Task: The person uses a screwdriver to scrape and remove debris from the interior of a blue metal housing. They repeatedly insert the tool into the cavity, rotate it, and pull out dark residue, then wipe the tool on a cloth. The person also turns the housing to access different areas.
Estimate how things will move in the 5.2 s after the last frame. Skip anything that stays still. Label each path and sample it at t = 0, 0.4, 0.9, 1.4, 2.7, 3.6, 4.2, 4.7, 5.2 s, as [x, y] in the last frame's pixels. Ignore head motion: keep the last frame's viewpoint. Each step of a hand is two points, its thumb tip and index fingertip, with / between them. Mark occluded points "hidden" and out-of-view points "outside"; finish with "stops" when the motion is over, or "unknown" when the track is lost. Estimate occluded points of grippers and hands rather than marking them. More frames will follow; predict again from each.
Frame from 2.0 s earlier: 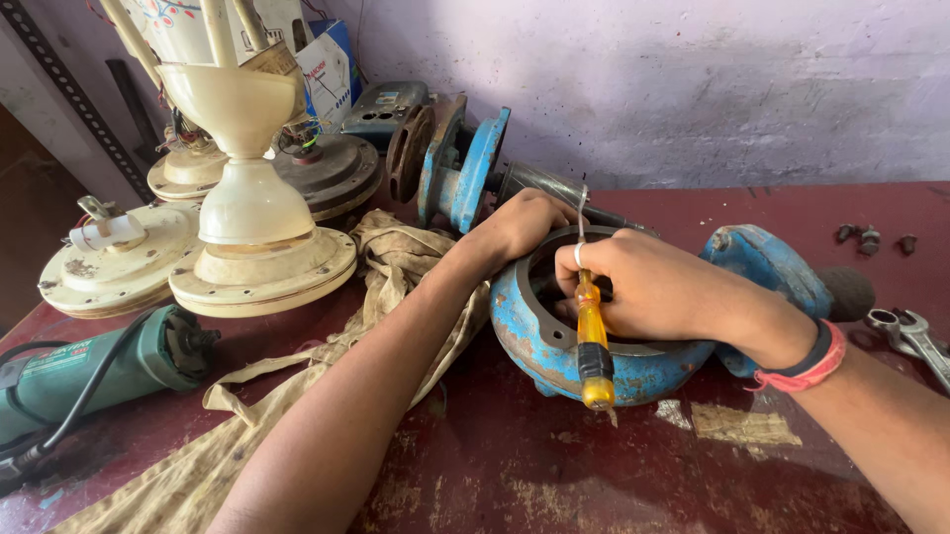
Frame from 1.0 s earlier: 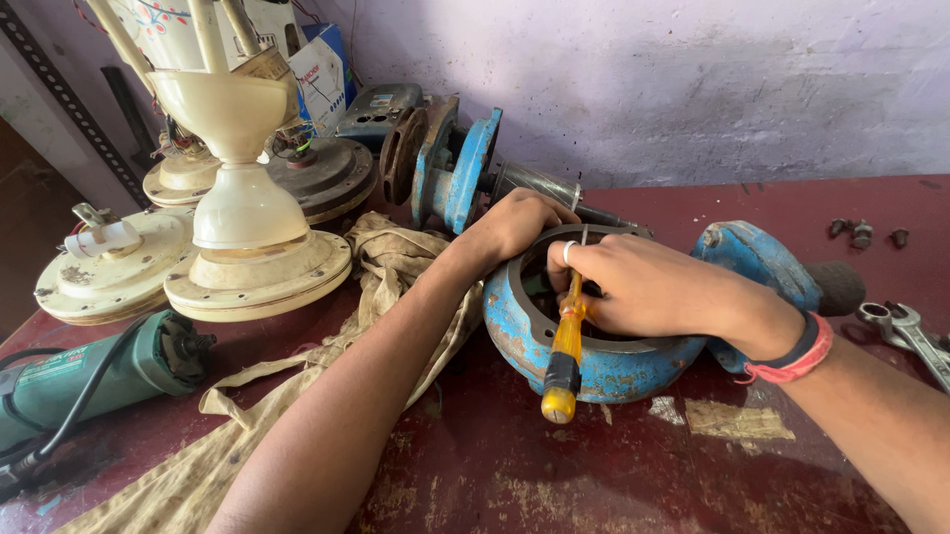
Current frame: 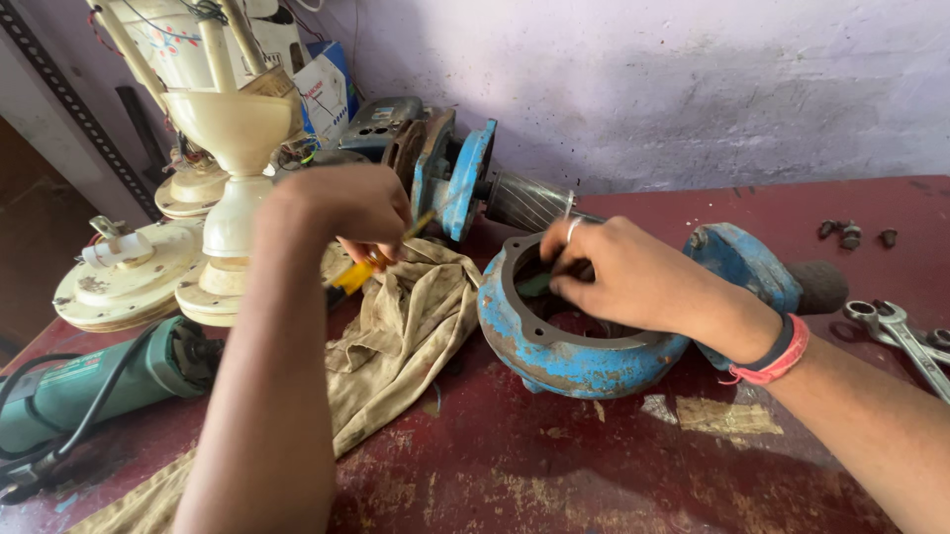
yellow-handled screwdriver: [365, 268] [405, 310] [395, 314] stops
left hand: [400, 252]/[405, 248] [426, 292]/[421, 287] [516, 207]/[519, 201] [504, 199]/[508, 198] [498, 196]/[500, 194] stops
right hand: [561, 282]/[545, 253] [559, 303]/[527, 285] [566, 307]/[539, 290] [587, 292]/[563, 276] [583, 287]/[553, 279] [571, 305]/[549, 304] [583, 304]/[548, 304] [578, 292]/[552, 287] [575, 276]/[548, 272]

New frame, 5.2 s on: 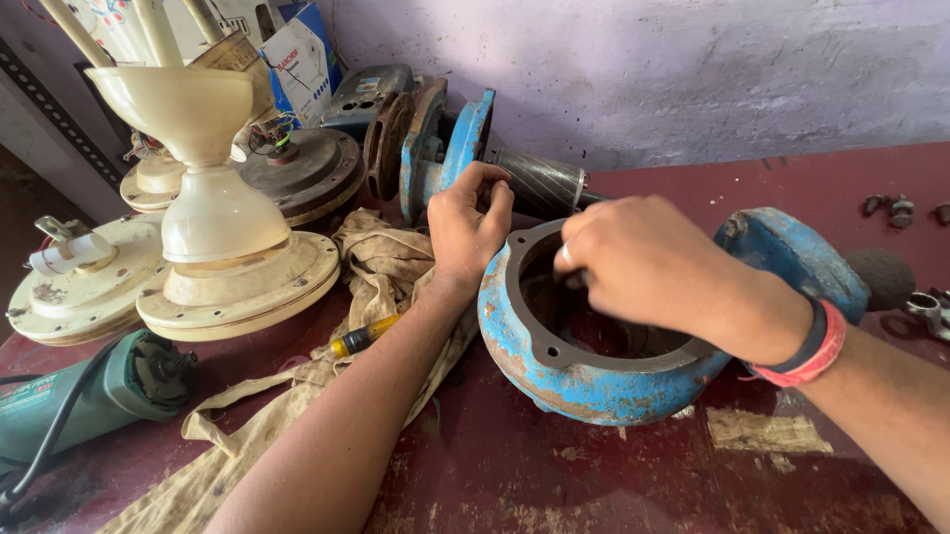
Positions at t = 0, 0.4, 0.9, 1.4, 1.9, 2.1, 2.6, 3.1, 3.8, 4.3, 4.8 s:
small brown piece of sandpaper: hidden hidden hidden hidden hidden [555, 308] hidden hidden hidden [554, 281] [539, 301]
right hand: [591, 278]/[560, 273] [604, 286]/[574, 281] [601, 288]/[573, 281] [593, 289]/[564, 288] [574, 303]/[555, 297] [571, 332]/[556, 320] [590, 278]/[568, 275] [562, 309]/[556, 308] [561, 299]/[539, 295] [596, 280]/[581, 272] [572, 316]/[563, 311]

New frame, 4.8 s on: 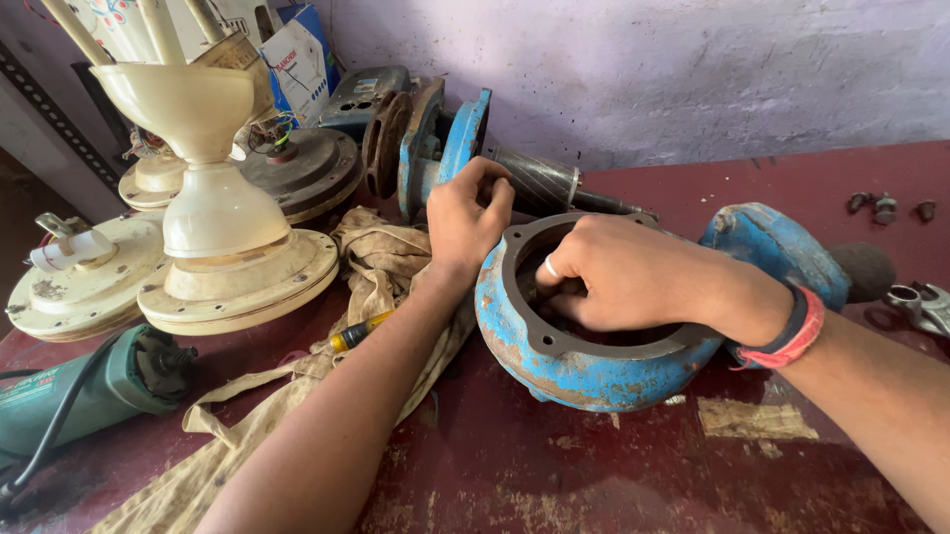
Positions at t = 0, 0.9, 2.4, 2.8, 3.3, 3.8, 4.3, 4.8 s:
left hand: [502, 181]/[504, 179] [572, 221]/[588, 212] [569, 217]/[582, 213] stops
right hand: [565, 308]/[556, 303] [564, 294]/[566, 294] [568, 292]/[544, 283] [560, 309]/[538, 301] [563, 303]/[537, 296] [559, 301]/[546, 285] [551, 290]/[538, 278] [577, 294]/[546, 294]

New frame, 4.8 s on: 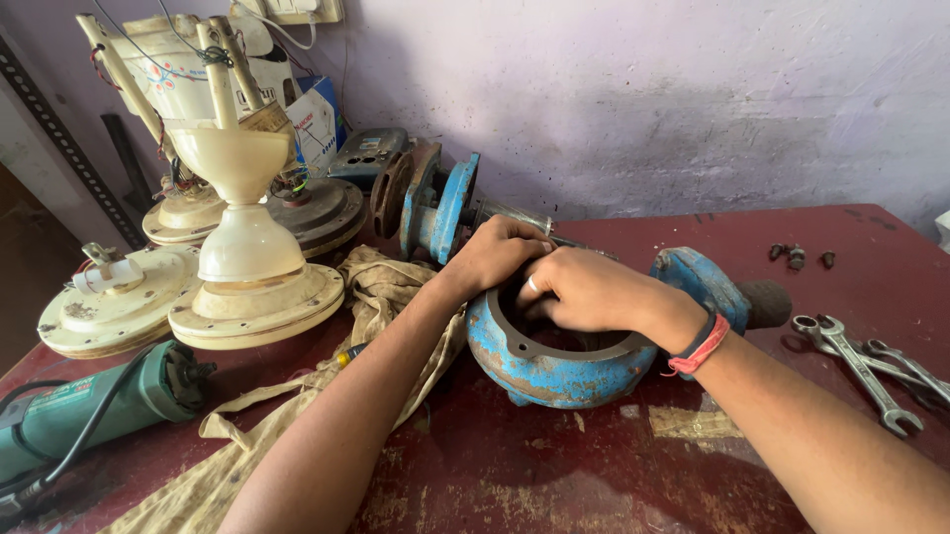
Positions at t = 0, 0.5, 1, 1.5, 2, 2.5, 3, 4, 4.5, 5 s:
yellow-handled screwdriver: [359, 349] [359, 349] [359, 349] [359, 349] [359, 349] [359, 349] [359, 349] [412, 295] [512, 216] [502, 249]
small brown piece of sandpaper: hidden hidden hidden hidden hidden hidden [683, 190] [683, 188] [560, 202] [521, 285]
left hand: [540, 247]/[548, 247] [541, 247]/[549, 248] [540, 247]/[549, 248] [541, 247]/[548, 248] [541, 246]/[548, 247] [541, 245]/[548, 245] [554, 258]/[551, 253] [432, 268]/[421, 274] [545, 148]/[547, 206] [563, 208]/[540, 256]
right hand: [544, 310]/[520, 311] [543, 311]/[527, 308] [542, 312]/[527, 307] [561, 301]/[538, 300] [550, 309]/[534, 305] [551, 311]/[530, 308] [679, 171]/[672, 163] [660, 178]/[662, 173] [582, 196]/[577, 184] [565, 181]/[571, 144]

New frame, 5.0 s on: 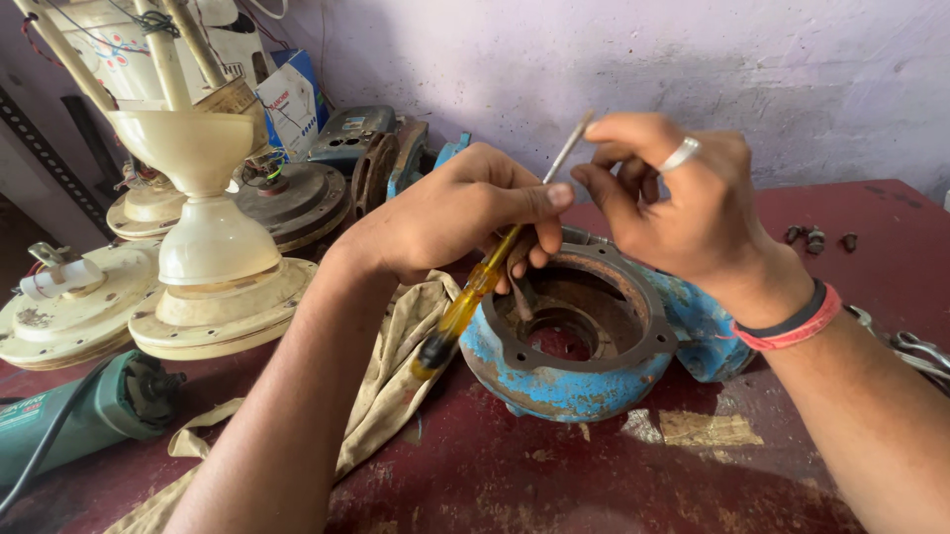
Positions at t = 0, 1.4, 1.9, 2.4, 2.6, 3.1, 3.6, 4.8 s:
yellow-handled screwdriver: [497, 260] [589, 177] [571, 197] [563, 192] [551, 195] [534, 197] [536, 191] [511, 199]
small brown piece of sandpaper: [521, 289] hidden hidden [525, 190] [535, 168] hidden hidden hidden
left hand: [570, 198]/[543, 254] [555, 238]/[550, 234] [552, 237]/[547, 234] [539, 212]/[548, 195] [545, 205]/[563, 182] [563, 185]/[544, 181] [568, 186]/[546, 187] [529, 174]/[518, 191]
right hand: [571, 165]/[580, 120] [576, 270]/[581, 268] [571, 250]/[572, 252] [567, 242]/[566, 224] [564, 244]/[559, 228] [567, 258]/[577, 252] [568, 261]/[573, 256] [561, 243]/[564, 221]

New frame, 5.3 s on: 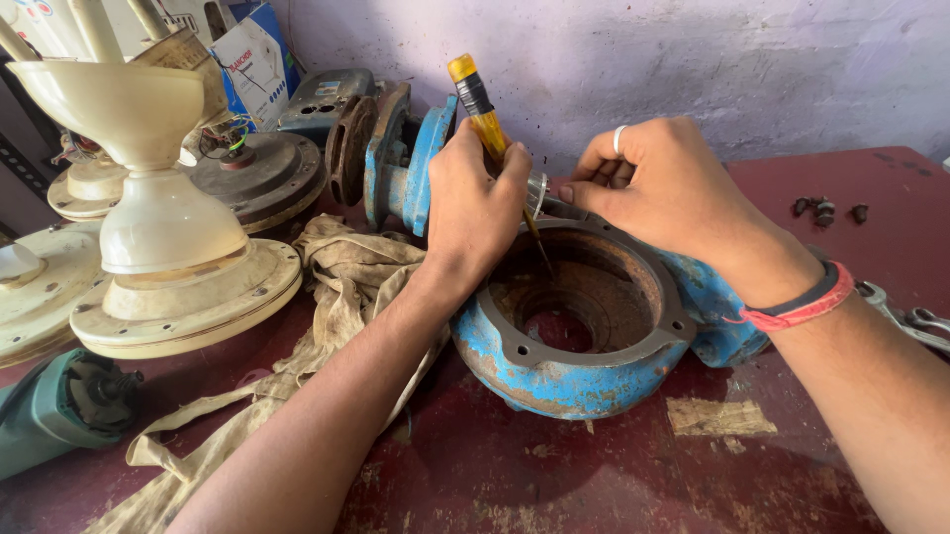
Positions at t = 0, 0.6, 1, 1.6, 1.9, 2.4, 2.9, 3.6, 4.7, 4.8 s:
yellow-handled screwdriver: [503, 162] [503, 162] [528, 164] [550, 154] [554, 172] [553, 177] [555, 183] [555, 189] [561, 194] [554, 185]
small brown piece of sandpaper: hidden hidden hidden [525, 202] [539, 222] [537, 226] [532, 232] stops
left hand: [519, 142]/[503, 150] [515, 143]/[504, 149] [537, 140]/[531, 150] [566, 152]/[558, 137] [559, 167]/[547, 159] [558, 169]/[545, 158] [563, 175]/[553, 158] [554, 182]/[548, 166] [559, 184]/[552, 170] [556, 179]/[548, 164]
right hand: [562, 191]/[574, 183] [566, 215]/[563, 196] [558, 236]/[562, 208] [569, 214]/[556, 194] [578, 227]/[580, 211] [575, 227]/[583, 213] [576, 230]/[581, 213] [576, 235]/[592, 225] [578, 240]/[588, 223] [577, 237]/[583, 220]

